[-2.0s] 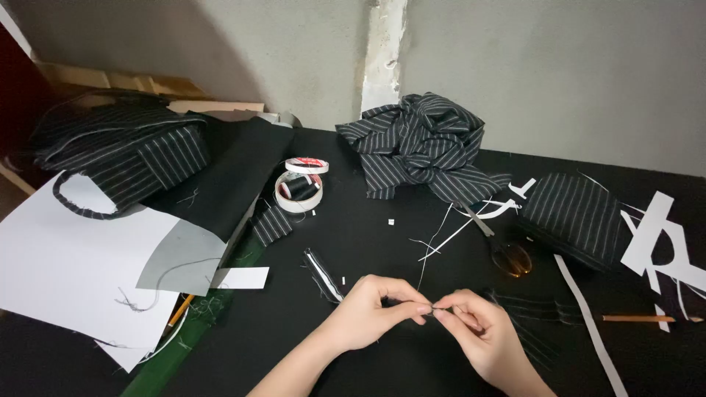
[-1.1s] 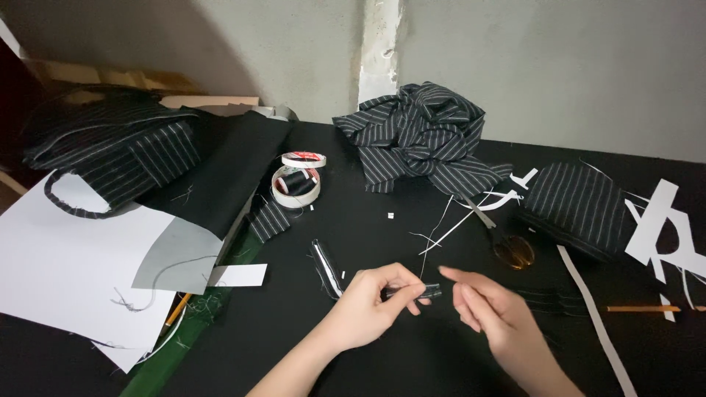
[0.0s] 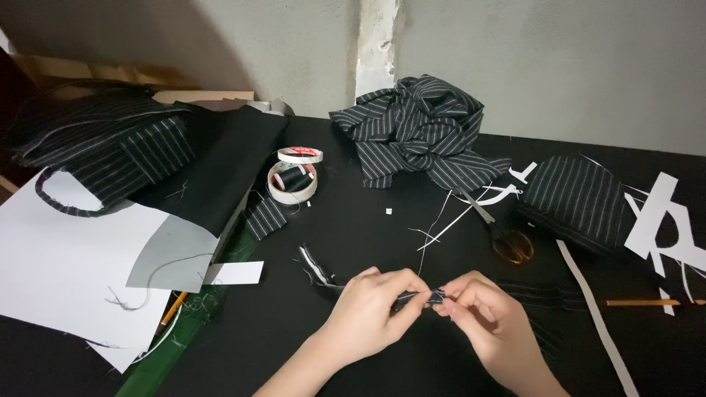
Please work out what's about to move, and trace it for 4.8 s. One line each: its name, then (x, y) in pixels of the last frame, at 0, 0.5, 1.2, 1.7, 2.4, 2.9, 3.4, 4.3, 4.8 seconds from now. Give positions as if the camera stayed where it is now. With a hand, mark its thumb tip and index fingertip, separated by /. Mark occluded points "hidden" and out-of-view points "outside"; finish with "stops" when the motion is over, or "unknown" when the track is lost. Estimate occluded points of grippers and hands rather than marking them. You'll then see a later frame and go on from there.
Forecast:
narrow black pinstriped fabric strip with white lining: (370, 291) (352, 294) (343, 294) (349, 301) (377, 295) (376, 293) (356, 289) (357, 312) (367, 321)
sewing needle with thread: (443, 296) (438, 290) (430, 283) (447, 279) hidden hidden hidden hidden hidden
left hand: (425, 298)/(425, 299) (418, 292)/(413, 312) (414, 280)/(416, 286) (427, 297)/(429, 309) (421, 290)/(422, 298) (418, 288)/(423, 297) (429, 306)/(423, 309) (436, 318)/(411, 331) (436, 324)/(419, 331)
right hand: (445, 305)/(437, 320) (444, 305)/(449, 327) (441, 307)/(423, 292) (445, 304)/(439, 313) (564, 221)/(552, 224) (622, 205)/(617, 204) (681, 166)/(670, 173) outside outside

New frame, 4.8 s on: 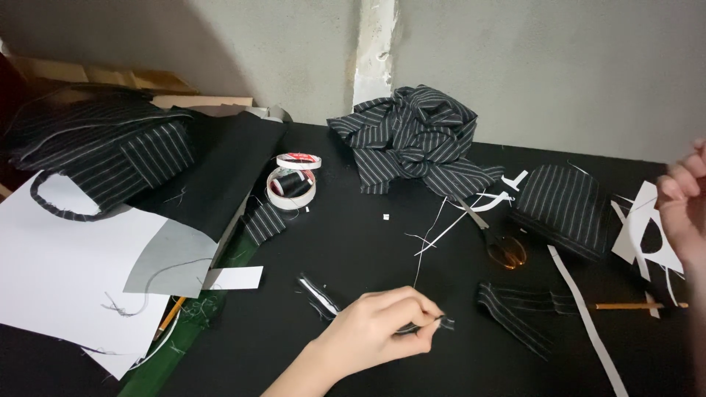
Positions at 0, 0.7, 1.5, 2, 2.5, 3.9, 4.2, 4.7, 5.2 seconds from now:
narrow black pinstriped fabric strip with white lining: (370, 324) (381, 310) (412, 273) (392, 280) (403, 292) (404, 282) stops
left hand: (437, 327)/(421, 333) (434, 304)/(426, 296) (400, 295)/(414, 288) (391, 308)/(390, 294) (394, 302)/(400, 291) (394, 293)/(396, 295) (392, 296)/(395, 295) (401, 311)/(406, 309) (383, 290)/(383, 294)
right hand: outside/(701, 149) (445, 307)/(453, 320) (453, 293)/(421, 277) (415, 304)/(424, 327) (414, 310)/(425, 333) (410, 301)/(405, 308) (407, 320)/(401, 310) (408, 302)/(407, 312) (566, 187)/(570, 181)

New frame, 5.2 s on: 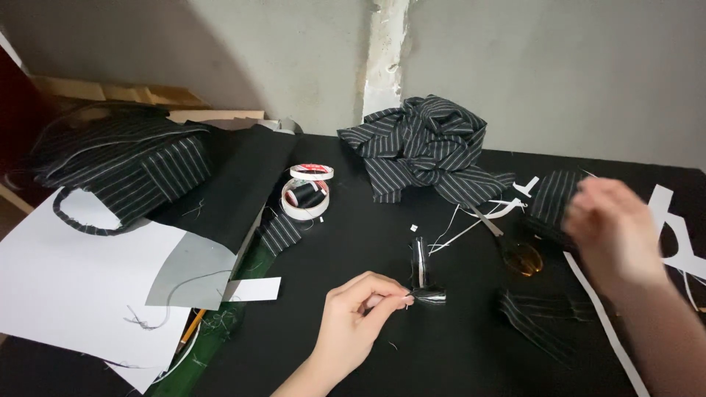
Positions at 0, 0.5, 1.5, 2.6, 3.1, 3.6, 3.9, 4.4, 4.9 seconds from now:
narrow black pinstriped fabric strip with white lining: (424, 291) (433, 319) (364, 336) (375, 313) (379, 314) (379, 313) (376, 314) (376, 314) (371, 310)
left hand: (405, 298)/(406, 301) (425, 336)/(424, 328) (410, 327)/(398, 286) (413, 315)/(412, 315) (419, 318)/(416, 320) (421, 322)/(426, 313) (418, 316)/(418, 320) (419, 316)/(421, 314) (408, 302)/(412, 306)
right hand: (582, 192)/(586, 186) (625, 167)/(631, 176) (421, 288)/(433, 302) (429, 319)/(425, 312) (426, 319)/(422, 319) (429, 316)/(431, 328) (427, 319)/(419, 318) (429, 315)/(429, 326) (454, 299)/(459, 328)

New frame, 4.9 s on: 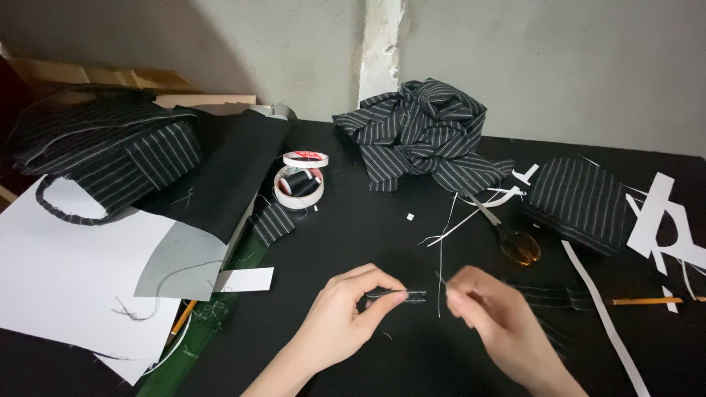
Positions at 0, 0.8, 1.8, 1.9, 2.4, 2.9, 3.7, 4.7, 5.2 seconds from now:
narrow black pinstriped fabric strip with white lining: (365, 302) (364, 305) (348, 319) (347, 319) (350, 323) (403, 302) (389, 315) (374, 309) (375, 309)
sewing needle with thread: (441, 279) hidden hidden hidden (411, 290) (409, 284) hidden hidden hidden
left hand: (403, 294)/(408, 298) (402, 299)/(404, 305) (406, 301)/(404, 301) (404, 300)/(400, 304) (406, 296)/(395, 308) (406, 298)/(405, 301) (418, 314)/(419, 316) (411, 305)/(414, 313) (413, 308)/(414, 316)
right hand: (451, 291)/(456, 320) (433, 312)/(447, 335) (432, 307)/(438, 331) (429, 304)/(439, 331) (422, 302)/(422, 318) (419, 309)/(419, 310) (494, 252)/(489, 256) (606, 262)/(604, 247) (612, 249)/(616, 245)

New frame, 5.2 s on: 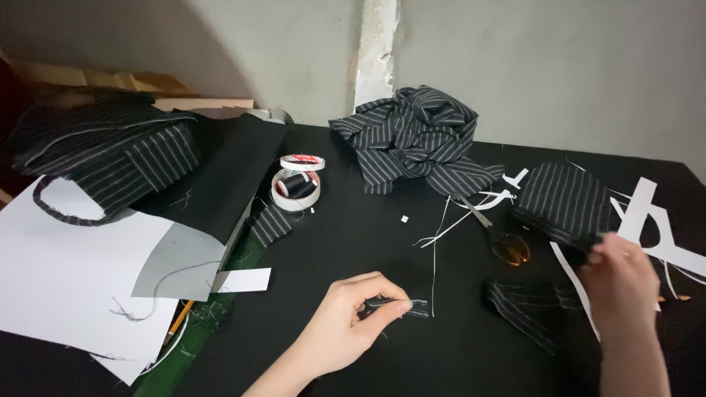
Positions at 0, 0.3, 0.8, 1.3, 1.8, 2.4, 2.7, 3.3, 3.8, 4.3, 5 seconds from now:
narrow black pinstriped fabric strip with white lining: (373, 305) (378, 313) (430, 358) (424, 344) (431, 339) (444, 337) (438, 311) (441, 322) (439, 316) (442, 316) (448, 317)
left hand: (409, 304)/(410, 312) (418, 319)/(421, 324) (430, 335)/(431, 300) (409, 307)/(410, 302) (425, 320)/(418, 292) (425, 321)/(420, 306) (427, 316)/(407, 305) (405, 315)/(403, 307) (407, 317)/(405, 300) (405, 306)/(405, 306) (405, 311)/(406, 307)
right hand: (598, 251)/(602, 247) (441, 311)/(456, 316) (434, 327)/(441, 328) (438, 315)/(455, 323) (441, 325)/(452, 336) (452, 317)/(458, 321) (454, 320)/(463, 322) (423, 309)/(430, 310) (417, 316)/(423, 324) stops

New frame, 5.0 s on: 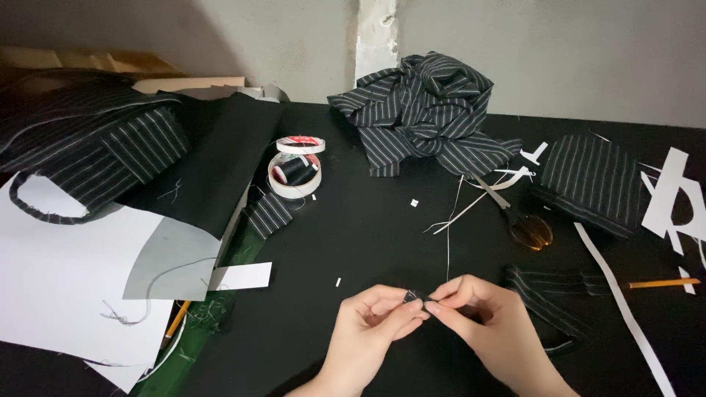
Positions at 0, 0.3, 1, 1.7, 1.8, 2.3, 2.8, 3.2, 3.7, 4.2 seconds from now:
narrow black pinstriped fabric strip with white lining: (466, 312) (466, 316) (458, 306) (457, 314) (458, 314) (465, 331) (466, 336) (466, 340) (469, 328) (475, 331)
sewing needle with thread: hidden hidden hidden hidden hidden hidden hidden hidden (429, 321) (420, 309)
left hand: (417, 307)/(418, 301) (417, 306)/(414, 305) (419, 308)/(414, 306) (423, 319)/(417, 316) (425, 322)/(417, 316) (420, 323)/(413, 330) (421, 327)/(414, 336) (424, 330)/(415, 341) (414, 318)/(412, 319) (427, 331)/(422, 332)
right hand: (431, 308)/(440, 319) (429, 312)/(439, 322) (475, 310)/(470, 305) (443, 328)/(456, 349) (442, 328)/(458, 348) (440, 326)/(448, 346) (439, 325)/(439, 351) (438, 326)/(440, 354) (438, 338)/(422, 329) (444, 326)/(441, 318)

